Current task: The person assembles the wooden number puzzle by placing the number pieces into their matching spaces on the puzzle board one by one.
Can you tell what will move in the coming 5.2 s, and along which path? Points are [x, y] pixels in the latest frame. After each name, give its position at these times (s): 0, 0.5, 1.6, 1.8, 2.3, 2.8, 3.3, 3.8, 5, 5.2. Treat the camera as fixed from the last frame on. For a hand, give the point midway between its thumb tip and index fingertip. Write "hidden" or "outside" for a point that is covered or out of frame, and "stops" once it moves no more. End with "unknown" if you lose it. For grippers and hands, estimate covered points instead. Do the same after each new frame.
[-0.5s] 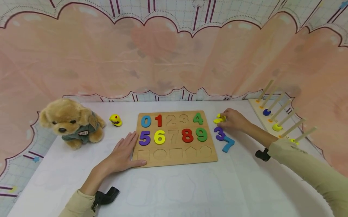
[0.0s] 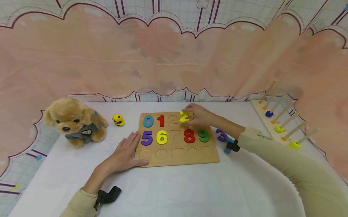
yellow wooden number 2: [184, 116] [173, 119] stops
purple wooden number 3: [221, 135] [221, 135] [221, 135] [221, 135] [221, 135] [221, 135] [222, 134] [221, 133] [187, 117] [186, 118]
right hand: [180, 118] [169, 121] [204, 131] [213, 133] [216, 136] [216, 134] [215, 134] [214, 134] [180, 120] [179, 120]

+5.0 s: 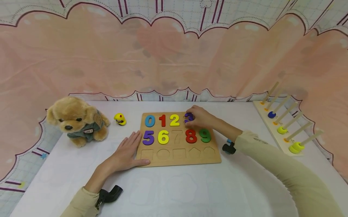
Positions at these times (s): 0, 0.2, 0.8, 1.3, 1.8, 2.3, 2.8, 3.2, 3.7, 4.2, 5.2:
blue wooden number 7: [230, 143] [230, 143] [230, 143] [230, 143] [230, 143] [230, 143] [230, 143] [230, 143] [234, 146] [221, 138] [177, 136]
right hand: [182, 120] [181, 120] [180, 120] [180, 120] [186, 121] [222, 147] [224, 149] [224, 148] [223, 146] [211, 140] [170, 138]

